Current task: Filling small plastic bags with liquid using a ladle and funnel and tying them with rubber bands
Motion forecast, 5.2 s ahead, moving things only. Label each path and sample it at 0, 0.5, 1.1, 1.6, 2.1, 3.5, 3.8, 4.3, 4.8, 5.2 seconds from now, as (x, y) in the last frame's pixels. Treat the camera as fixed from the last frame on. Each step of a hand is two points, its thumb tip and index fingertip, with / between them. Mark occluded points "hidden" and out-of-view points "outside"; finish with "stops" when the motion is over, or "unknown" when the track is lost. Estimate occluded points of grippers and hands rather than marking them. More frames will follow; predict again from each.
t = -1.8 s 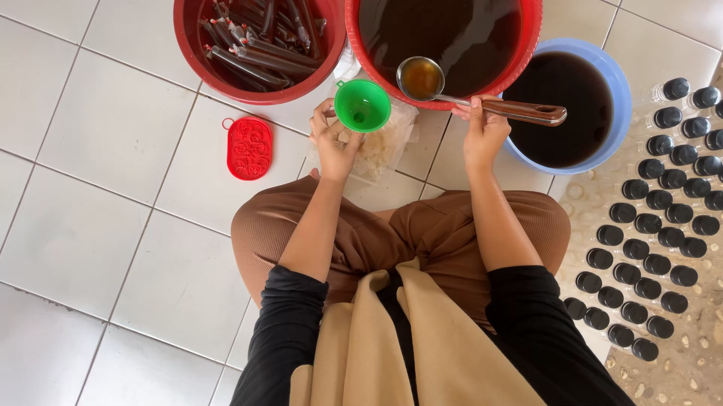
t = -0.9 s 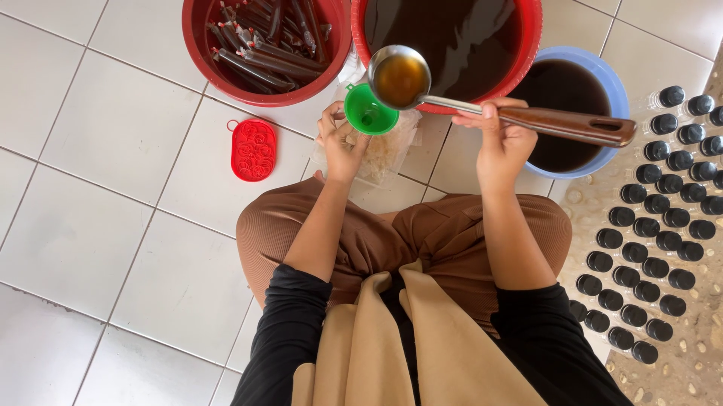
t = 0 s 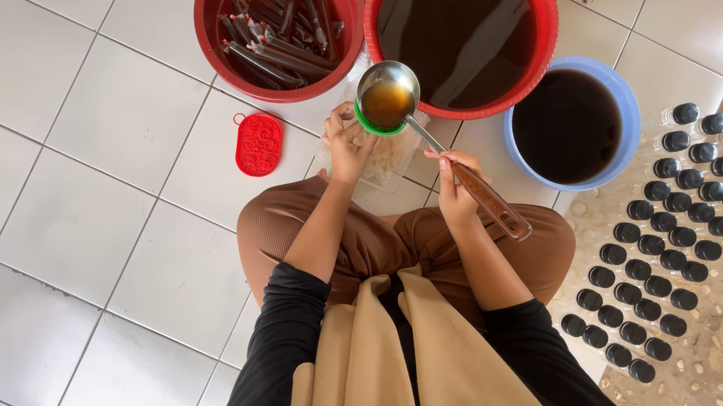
steel ladle with brown handle: (435, 145) (429, 149) (428, 151) (425, 153) (422, 155) (493, 120) (492, 112) (476, 113) (471, 114) (466, 116)
right hand: (444, 159)/(444, 157) (439, 165)/(436, 165) (436, 167)/(433, 167) (431, 170)/(428, 170) (421, 176)/(420, 171) (506, 130)/(505, 127) (496, 124)/(499, 125) (478, 125)/(478, 124) stops

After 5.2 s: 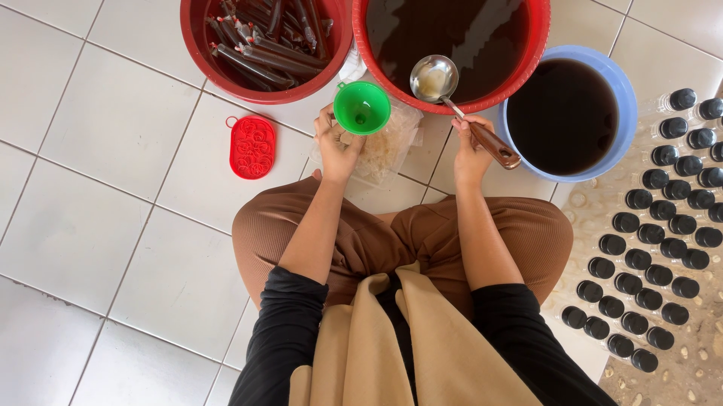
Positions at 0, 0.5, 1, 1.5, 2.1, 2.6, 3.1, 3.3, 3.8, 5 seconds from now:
steel ladle with brown handle: (458, 111) (465, 109) (462, 110) (448, 121) (414, 149) (411, 154) (474, 100) (490, 103) (471, 107) (422, 127)
green plastic funnel: (363, 108) (363, 108) (361, 107) (363, 108) (358, 114) (356, 114) (348, 99) (339, 95) (338, 94) (364, 115)
left hand: (366, 125)/(363, 125) (367, 126)/(363, 125) (366, 125)/(363, 124) (368, 125)/(364, 123) (366, 126)/(362, 123) (364, 125)/(361, 122) (356, 122)/(354, 115) (349, 116)/(349, 110) (349, 116)/(349, 109) (368, 127)/(364, 116)
right hand: (466, 117)/(467, 118) (464, 119)/(466, 118) (473, 118)/(475, 119) (464, 138)/(464, 136) (417, 166)/(410, 168) (415, 173)/(406, 177) (484, 127)/(486, 124) (493, 122)/(498, 115) (479, 121)/(482, 112) (436, 150)/(434, 142)

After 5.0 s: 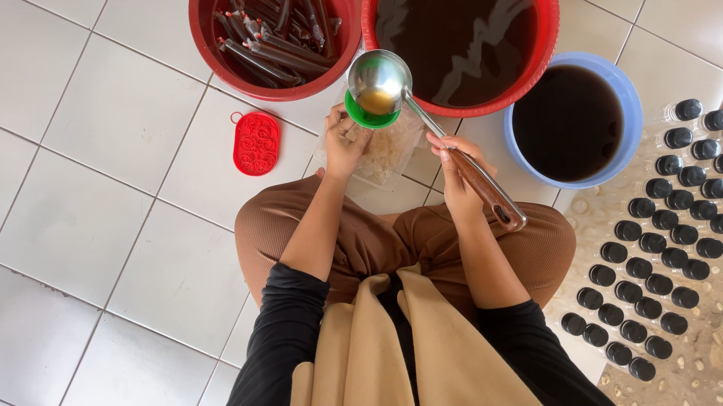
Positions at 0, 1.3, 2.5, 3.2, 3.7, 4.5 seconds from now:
green plastic funnel: (372, 113) (368, 100) (364, 101) (477, 48) (379, 141) (383, 135)
small narrow plastic bag: hidden (366, 141) (365, 142) (365, 135) (342, 132) (181, 107)
left hand: (375, 126)/(372, 115) (372, 122)/(367, 120) (371, 124)/(363, 128) (370, 122)/(373, 117) (349, 119)/(350, 116) (182, 106)/(179, 106)
right hand: (444, 150)/(443, 142) (436, 137)/(430, 138) (431, 152)/(437, 137) (490, 58)/(486, 74) (383, 149)/(376, 136) (276, 151)/(272, 141)

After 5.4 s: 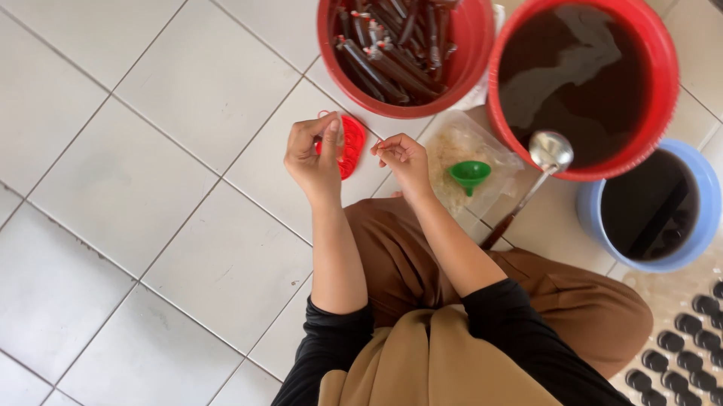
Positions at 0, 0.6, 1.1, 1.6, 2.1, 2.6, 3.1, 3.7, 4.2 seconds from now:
small narrow plastic bag: (337, 124) (487, 232) (540, 261) (544, 289) (555, 297) (536, 288) (534, 275) (483, 253) (656, 339)
red rubber band: (376, 150) (493, 201) hidden hidden hidden (540, 264) (530, 246) (519, 226) (616, 352)
left hand: (338, 121)/(336, 118) (503, 213)/(505, 210) (547, 266)/(574, 231) (560, 284)/(571, 277) (559, 298)/(579, 276) (545, 280)/(548, 270) (559, 270)/(557, 263) (485, 210)/(485, 208) (669, 342)/(673, 333)
right hand: (378, 152)/(379, 147) (500, 203)/(498, 196) (541, 241)/(544, 234) (555, 272)/(552, 268) (548, 279)/(552, 269) (540, 256)/(548, 245) (534, 243)/(536, 231) (575, 223)/(578, 224) (506, 376)/(525, 379)

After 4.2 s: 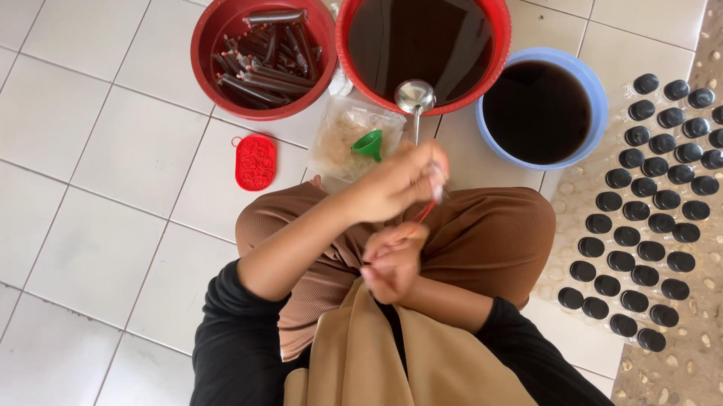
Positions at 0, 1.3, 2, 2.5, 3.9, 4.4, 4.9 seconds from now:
small narrow plastic bag: (435, 186) (392, 165) (423, 160) (400, 210) (382, 196) (389, 206) (392, 189)
red rubber band: (425, 213) (406, 163) (414, 161) (413, 178) (381, 191) (386, 189) (382, 170)
left hand: (444, 184)/(445, 176) (403, 158)/(403, 154) (404, 192)/(402, 186) (407, 214)/(406, 210) (377, 184)/(387, 187) (385, 192)/(377, 195) (360, 188)/(342, 198)
right hand: (362, 270)/(378, 268) (482, 149)/(470, 158) (439, 142)/(433, 121) (412, 149)/(425, 116) (373, 205)/(379, 143) (383, 204)/(387, 184) (397, 180)/(390, 184)

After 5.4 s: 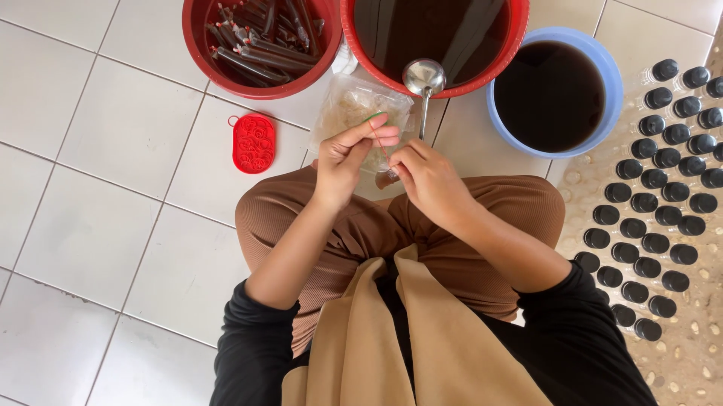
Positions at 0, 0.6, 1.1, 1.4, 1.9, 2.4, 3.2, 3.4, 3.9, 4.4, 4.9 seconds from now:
small narrow plastic bag: (385, 176) (393, 166) (391, 205) (391, 203) (382, 187) (389, 165) (383, 199) (390, 193) (388, 186) (376, 190) (388, 174)
red rubber band: (383, 151) (395, 161) (391, 196) (390, 194) (401, 166) (409, 157) (416, 139) (412, 152) (383, 177) (383, 155) (397, 156)
left hand: (370, 143)/(385, 118) (399, 166)/(396, 149) (399, 210)/(392, 200) (399, 209)/(392, 200) (400, 168)/(393, 170) (398, 149)/(395, 157) (404, 184)/(392, 168) (397, 189)/(385, 150) (383, 180)/(363, 182) (382, 160)/(397, 137) (403, 161)/(406, 142)
right hand: (395, 166)/(395, 168) (393, 162)/(406, 166) (394, 195)/(394, 173) (395, 189)/(382, 184) (417, 155)/(415, 155) (446, 172)/(453, 138) (396, 172)/(445, 87) (395, 181)/(450, 82) (389, 191)/(394, 125) (392, 180)/(410, 149) (379, 184)/(404, 147)

